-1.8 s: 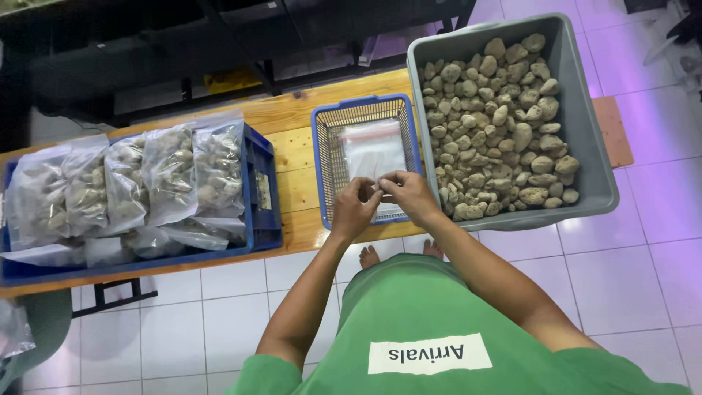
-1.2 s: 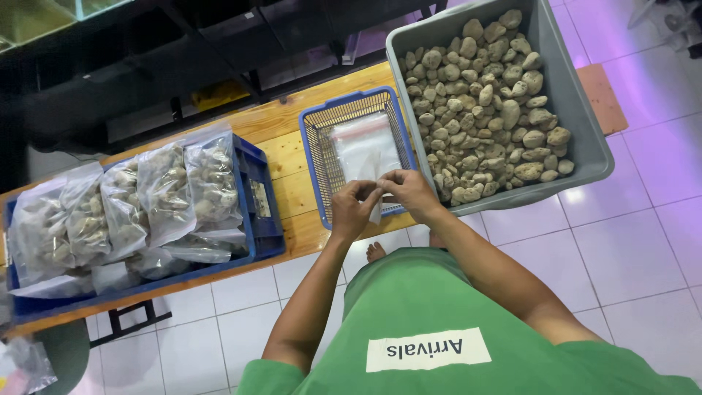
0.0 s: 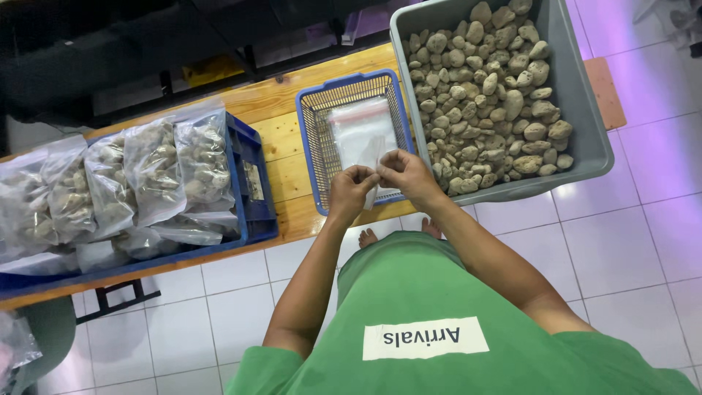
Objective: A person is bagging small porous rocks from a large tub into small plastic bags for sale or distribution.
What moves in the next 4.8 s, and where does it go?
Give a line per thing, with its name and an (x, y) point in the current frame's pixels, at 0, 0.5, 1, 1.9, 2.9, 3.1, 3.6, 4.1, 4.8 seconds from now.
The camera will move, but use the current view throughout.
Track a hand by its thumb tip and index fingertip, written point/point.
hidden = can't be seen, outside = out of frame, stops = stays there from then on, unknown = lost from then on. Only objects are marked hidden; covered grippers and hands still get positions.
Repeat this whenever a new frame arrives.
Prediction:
clear plastic zip bag: (375, 167) (371, 157) (394, 158) (488, 124) (467, 128) (469, 128) (475, 134) stops
left hand: (380, 177)/(377, 175) (380, 172)/(377, 174) (407, 183)/(403, 182) (503, 148)/(470, 90) (483, 147)/(447, 99) (489, 147)/(444, 96) (489, 160)/(454, 102) (492, 156)/(455, 101) (489, 162)/(456, 103)
right hand: (377, 167)/(381, 162) (382, 168)/(383, 157) (408, 191)/(405, 185) (529, 94)/(527, 94) (524, 84)/(524, 84) (506, 153)/(504, 142) (541, 108)/(538, 85) (507, 140)/(508, 134) (485, 148)/(510, 135)

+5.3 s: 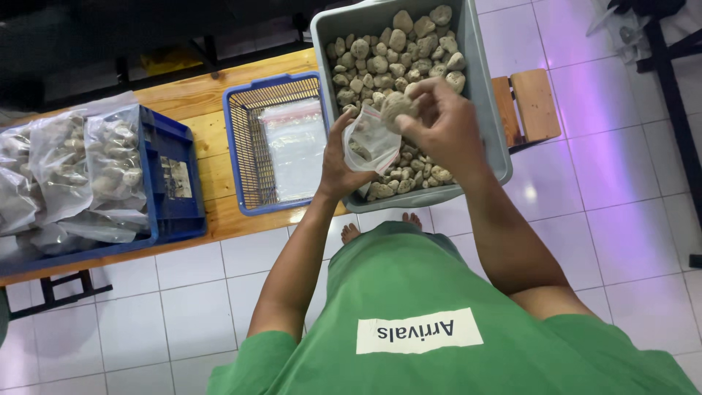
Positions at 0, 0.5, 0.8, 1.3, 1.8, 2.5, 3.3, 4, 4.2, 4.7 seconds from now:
right hand: (399, 121)/(411, 101) (385, 101)/(384, 101) (389, 164)/(386, 152) (369, 129)/(378, 107) (391, 139)/(397, 132) (391, 105)/(391, 87) (398, 96)/(400, 79) (394, 143)/(397, 138) (397, 120)/(399, 121) (394, 104)/(392, 99)

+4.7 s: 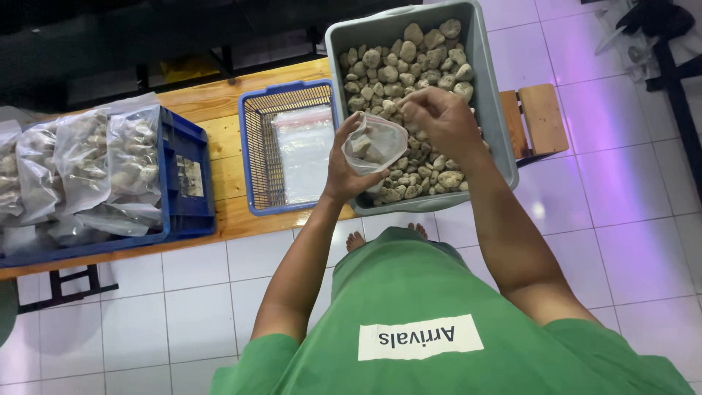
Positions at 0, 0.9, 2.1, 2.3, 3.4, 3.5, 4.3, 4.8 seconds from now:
clear plastic zip bag: (375, 146) (375, 147) (375, 146) (377, 144) (363, 155) (362, 154) (369, 150) (375, 147)
right hand: (404, 108)/(402, 104) (395, 122)/(397, 113) (414, 90)/(418, 89) (420, 130)/(430, 119) (373, 159)/(359, 143) (372, 163)/(360, 145) (384, 142)/(390, 149) (397, 116)/(403, 99)

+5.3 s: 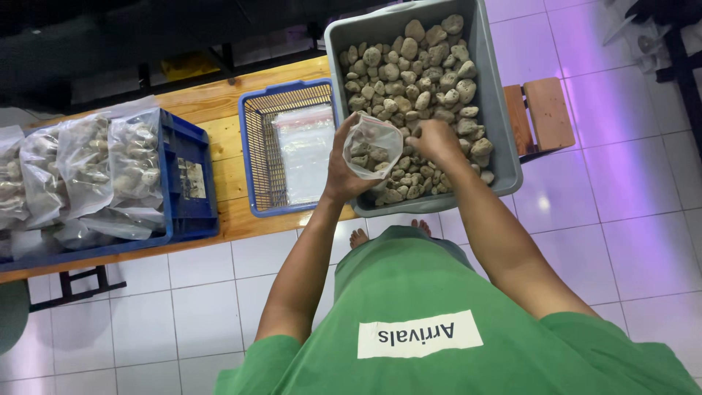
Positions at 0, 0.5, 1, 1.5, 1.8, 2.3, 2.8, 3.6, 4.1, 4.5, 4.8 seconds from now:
right hand: (408, 137)/(416, 137) (409, 138)/(418, 143) (402, 97)/(411, 101) (424, 162)/(427, 160) (426, 116)/(425, 105) (410, 97)/(414, 97) (402, 164)/(407, 157) (398, 115)/(398, 111) (386, 139)/(389, 130) (388, 106)/(397, 69) (412, 89)/(412, 82)

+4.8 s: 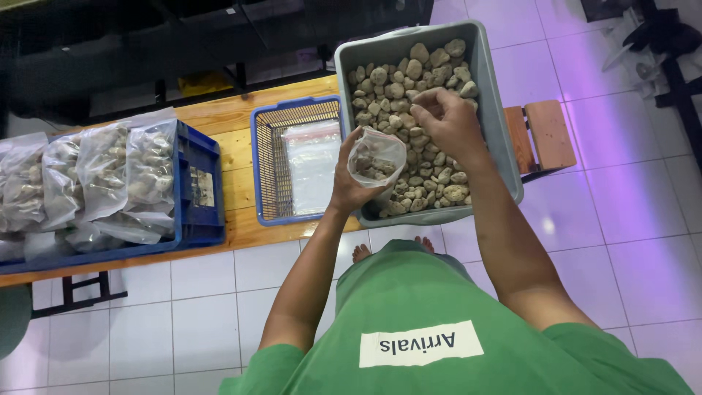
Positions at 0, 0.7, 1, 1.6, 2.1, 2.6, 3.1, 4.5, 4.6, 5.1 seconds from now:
right hand: (416, 107)/(416, 101) (400, 191)/(409, 189) (407, 169)/(418, 175) (409, 133)/(413, 130) (401, 176)/(407, 166) (399, 128)/(402, 115) (420, 192)/(411, 190) (397, 154)/(393, 152) (396, 159)/(396, 157) (416, 178)/(414, 174)

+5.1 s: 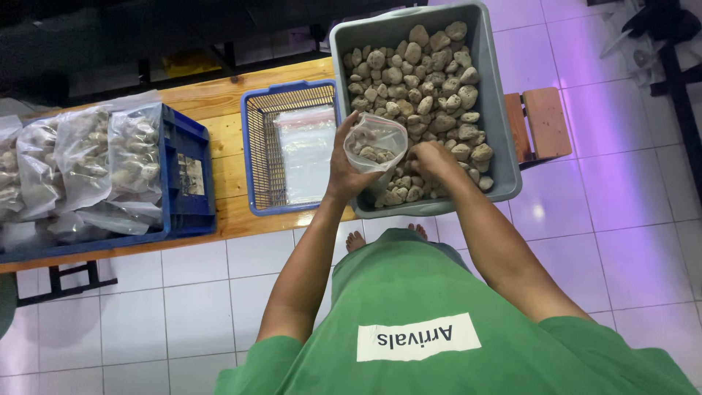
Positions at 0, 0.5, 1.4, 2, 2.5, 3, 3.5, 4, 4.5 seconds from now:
clear plastic zip bag: (375, 145) (379, 145) (375, 147) (374, 160) stops
left hand: (388, 168)/(349, 107) (390, 170)/(355, 108) (392, 171)/(356, 111) (390, 183)/(356, 118) (384, 188)/(354, 121) (390, 187)/(359, 121) (388, 190)/(358, 124) stops
right hand: (413, 164)/(411, 159) (394, 173)/(396, 148) (396, 127)/(391, 117) (397, 133)/(389, 132) (420, 171)/(424, 171) (406, 130)/(400, 111) (388, 149)/(391, 151) (392, 161)/(392, 156) (421, 118)/(421, 97)

